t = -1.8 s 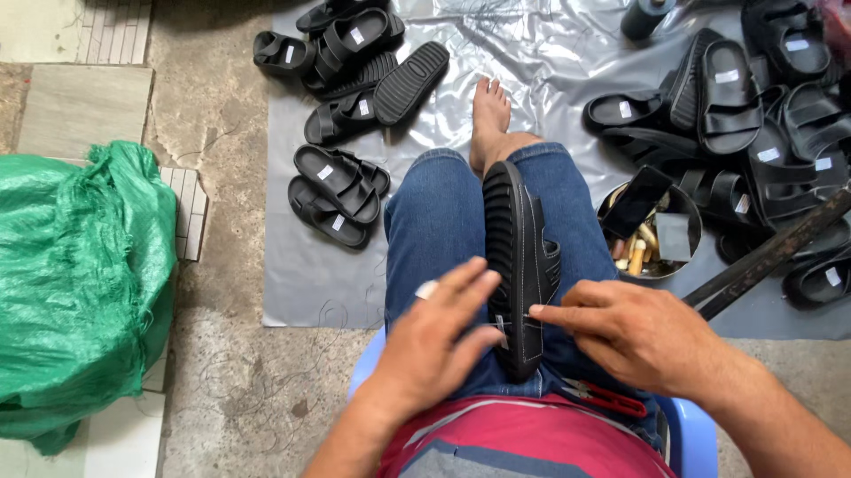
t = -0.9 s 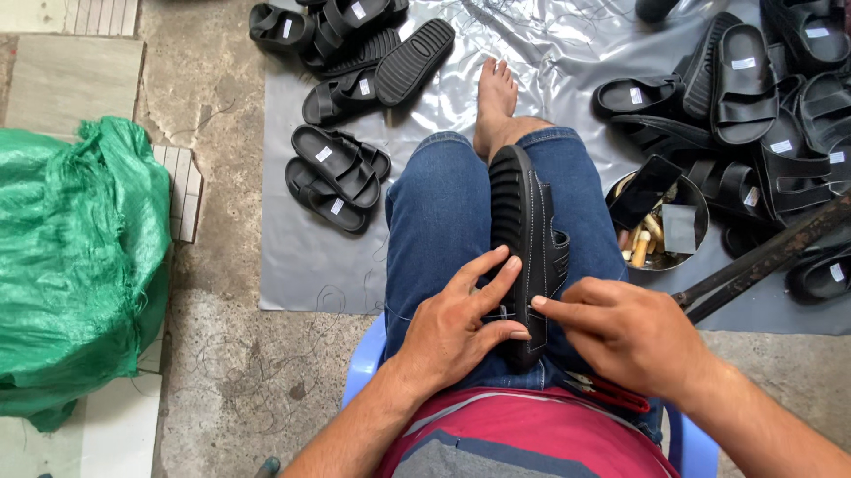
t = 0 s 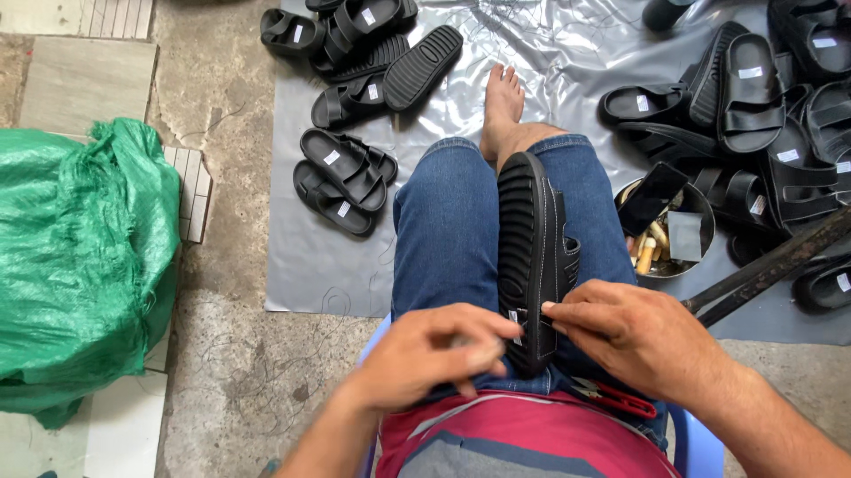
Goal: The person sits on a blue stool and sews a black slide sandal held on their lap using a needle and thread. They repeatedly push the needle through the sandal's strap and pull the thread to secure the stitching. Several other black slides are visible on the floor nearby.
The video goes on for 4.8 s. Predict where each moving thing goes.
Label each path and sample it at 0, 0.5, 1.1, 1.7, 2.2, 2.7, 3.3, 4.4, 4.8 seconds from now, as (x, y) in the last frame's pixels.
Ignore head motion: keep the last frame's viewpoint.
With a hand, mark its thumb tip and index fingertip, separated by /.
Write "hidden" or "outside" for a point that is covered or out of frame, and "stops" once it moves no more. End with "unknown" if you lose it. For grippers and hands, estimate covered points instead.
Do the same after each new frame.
sewing awl needle: (553, 315) (554, 315) (607, 315) (600, 320) (594, 325) (594, 317) (558, 309) (546, 308) (548, 307)
thin sewing thread: (511, 331) (538, 320) (566, 309) (555, 318) (554, 331) (546, 310) (511, 315) hidden hidden
left hand: (488, 355)/(493, 358) (500, 332)/(547, 286) (540, 323)/(551, 319) (521, 352)/(532, 346) (495, 347)/(506, 341) (496, 330)/(527, 290) (513, 333)/(512, 267) (524, 338)/(522, 265) (534, 337)/(527, 260)
right hand: (564, 330)/(544, 309) (578, 345)/(544, 312) (581, 331)/(565, 284) (699, 260)/(727, 284) (564, 323)/(566, 317) (564, 309)/(564, 305) (589, 327)/(542, 304) (566, 319)/(537, 304) (549, 310)/(543, 301)

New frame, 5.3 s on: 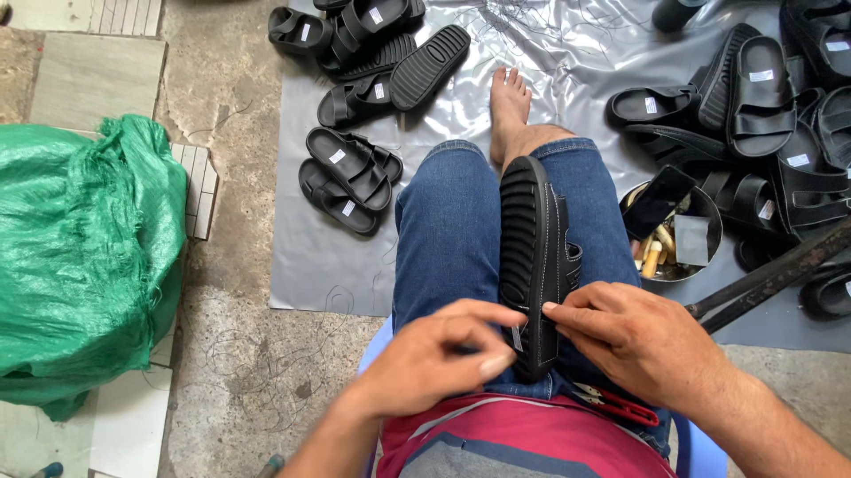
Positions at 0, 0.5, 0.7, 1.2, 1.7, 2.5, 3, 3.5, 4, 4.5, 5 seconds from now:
sewing awl needle: (555, 315) (554, 313) (616, 296) (611, 332) (601, 325) (586, 315) (594, 327) (560, 306) stops
thin sewing thread: (515, 332) (570, 327) (588, 325) (558, 319) (555, 334) (555, 305) (542, 314) (515, 311) (518, 310) (514, 310) (510, 310)
left hand: (502, 365)/(502, 367) (506, 322)/(551, 281) (531, 333)/(544, 289) (545, 321)/(546, 320) (525, 366)/(529, 362) (475, 368)/(490, 400) (485, 324)/(506, 284) (515, 327)/(509, 257) (532, 337)/(529, 257) stops
right hand: (568, 332)/(544, 308) (577, 343)/(545, 309) (655, 337)/(608, 289) (570, 331)/(567, 338) (600, 356)/(613, 356) (555, 306)/(557, 301) (563, 331)/(558, 318) (586, 322)/(544, 299) (590, 322)/(546, 300) (581, 333)/(551, 297) (564, 312)/(546, 301)

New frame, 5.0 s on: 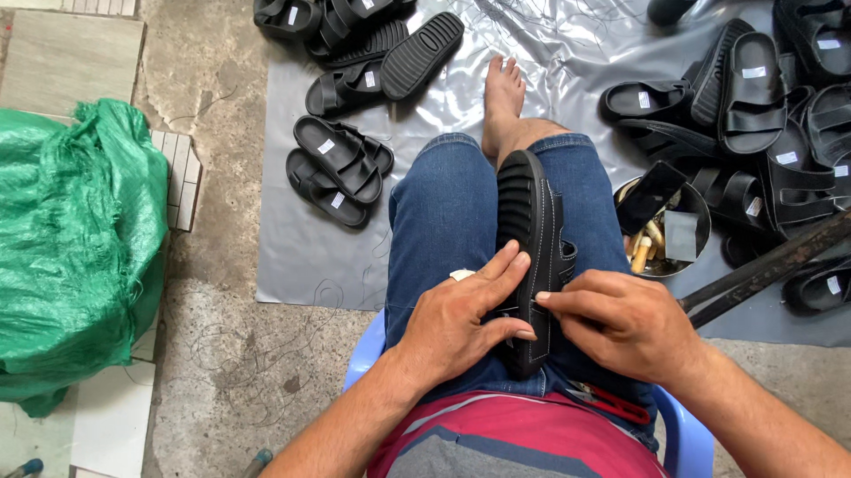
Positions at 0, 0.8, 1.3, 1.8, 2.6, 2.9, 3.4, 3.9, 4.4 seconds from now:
sewing awl needle: (549, 304) (544, 315) (541, 316) (601, 302) hidden hidden (587, 318) (726, 299) (552, 307)
thin sewing thread: (505, 309) (482, 338) (533, 333) (581, 329) (557, 339) (557, 333) (539, 313) (537, 317) (510, 315)
left hand: (530, 334)/(526, 257) (448, 364)/(453, 366) (501, 336)/(504, 307) (557, 359)/(553, 293) (521, 366)/(526, 357) (487, 334)/(500, 295) (515, 373)/(515, 296) (371, 273)/(376, 306) (525, 339)/(526, 264)
right hand: (559, 311)/(542, 300) (546, 333)/(531, 310) (544, 332)/(530, 310) (647, 344)/(595, 293) (668, 290)/(670, 299) (597, 325)/(592, 277) (559, 314)/(561, 311) (675, 300)/(690, 254) (583, 323)/(542, 300)

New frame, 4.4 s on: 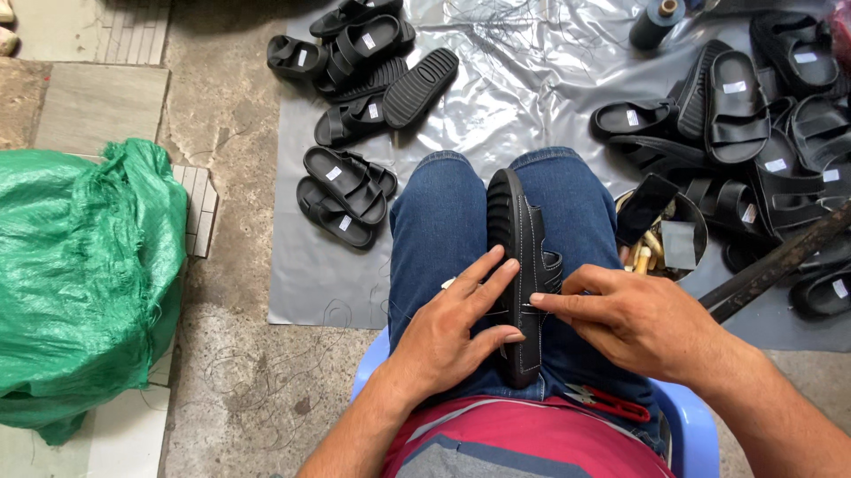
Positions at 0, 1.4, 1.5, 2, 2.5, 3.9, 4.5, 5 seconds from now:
sewing awl needle: (543, 307) (544, 304) (547, 305) (544, 305) (598, 306) (573, 306) (588, 308) (546, 302)
thin sewing thread: (500, 312) (497, 319) (496, 325) (510, 306) (570, 316) (542, 306) (524, 308) (502, 308)
left hand: (516, 336)/(512, 264) (474, 334)/(476, 328) (449, 348)/(452, 348) (497, 321)/(514, 286) (546, 323)/(549, 310) (446, 396)/(487, 405) (431, 299)/(442, 313) (517, 328)/(510, 253)
right hand: (572, 320)/(533, 300) (561, 322)/(541, 299) (564, 324)/(542, 302) (555, 325)/(535, 300) (639, 335)/(589, 296) (545, 304)/(550, 296) (564, 335)/(552, 281) (584, 317)/(538, 294)

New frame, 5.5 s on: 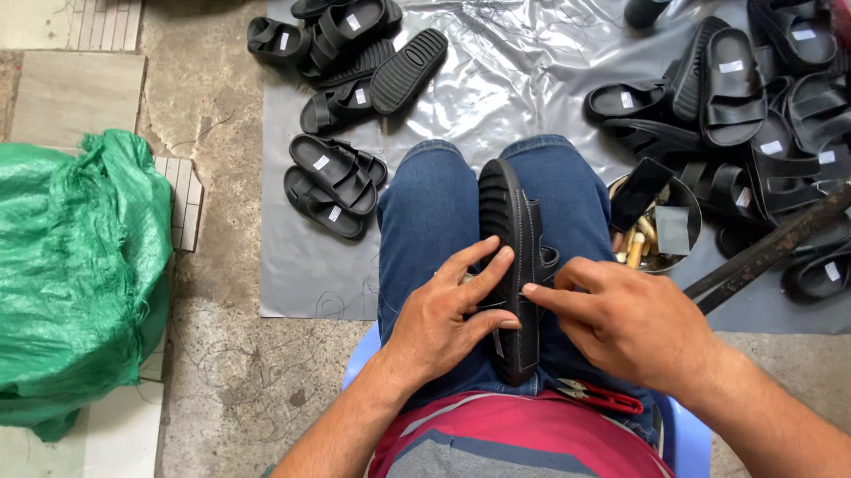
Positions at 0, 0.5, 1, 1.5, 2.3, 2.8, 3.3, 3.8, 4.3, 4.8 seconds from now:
sewing awl needle: (539, 296) (538, 295) (537, 298) (536, 301) (599, 316) (589, 313) (580, 309) (571, 306) (540, 292) (540, 294)
thin sewing thread: (491, 305) (492, 304) (492, 303) (514, 303) (546, 304) (532, 318) (534, 313) (511, 306) (489, 300) (492, 302)
left hand: (514, 323)/(509, 253) (519, 324)/(508, 249) (484, 351)/(492, 352) (482, 318)/(526, 268) (526, 307)/(521, 310) (512, 352)/(514, 346) (486, 356)/(505, 368) (476, 323)/(508, 273) (465, 292)/(467, 235) (512, 320)/(510, 247)
right hand: (563, 313)/(528, 292) (541, 308)/(534, 291) (554, 319)/(530, 294) (550, 323)/(526, 299) (559, 316)/(567, 331) (710, 251)/(711, 277) (546, 305)/(547, 299) (541, 301)/(540, 294) (575, 308)/(530, 285) (569, 318)/(532, 290)

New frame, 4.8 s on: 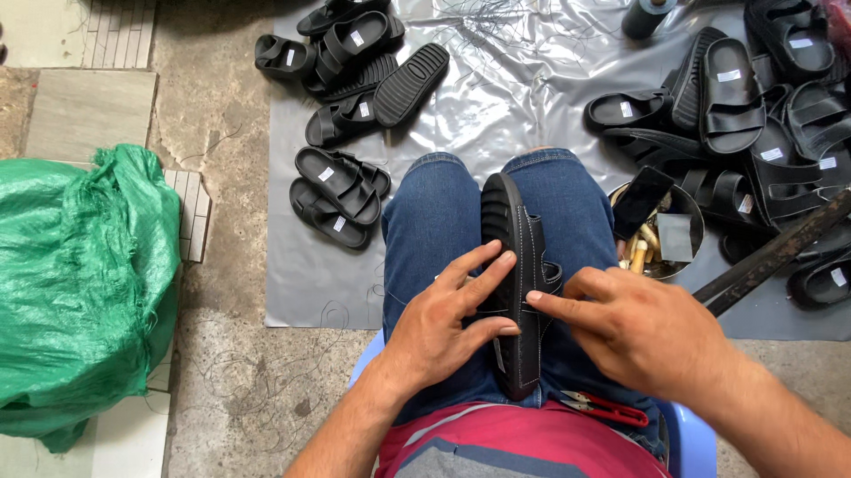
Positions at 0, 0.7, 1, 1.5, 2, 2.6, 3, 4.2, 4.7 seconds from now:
sewing awl needle: (540, 303) (540, 300) (541, 300) (537, 305) (611, 287) (596, 315) hidden (567, 313) (542, 298)
thin sewing thread: (492, 311) (497, 307) (478, 319) (504, 305) (572, 307) (541, 309) (550, 327) (538, 298) (448, 293)
left hand: (513, 329)/(509, 257) (521, 328)/(505, 250) (439, 338)/(442, 339) (476, 307)/(496, 291) (523, 328)/(528, 278) (522, 331)/(529, 321) (509, 352)/(517, 346) (471, 331)/(486, 294) (369, 257)/(342, 278)
right hand: (569, 326)/(532, 299) (542, 312)/(537, 298) (553, 320)/(534, 297) (547, 324)/(530, 298) (658, 321)/(604, 272) (561, 311)/(568, 315) (673, 261)/(680, 281) (553, 335)/(548, 306) (580, 314)/(533, 292)

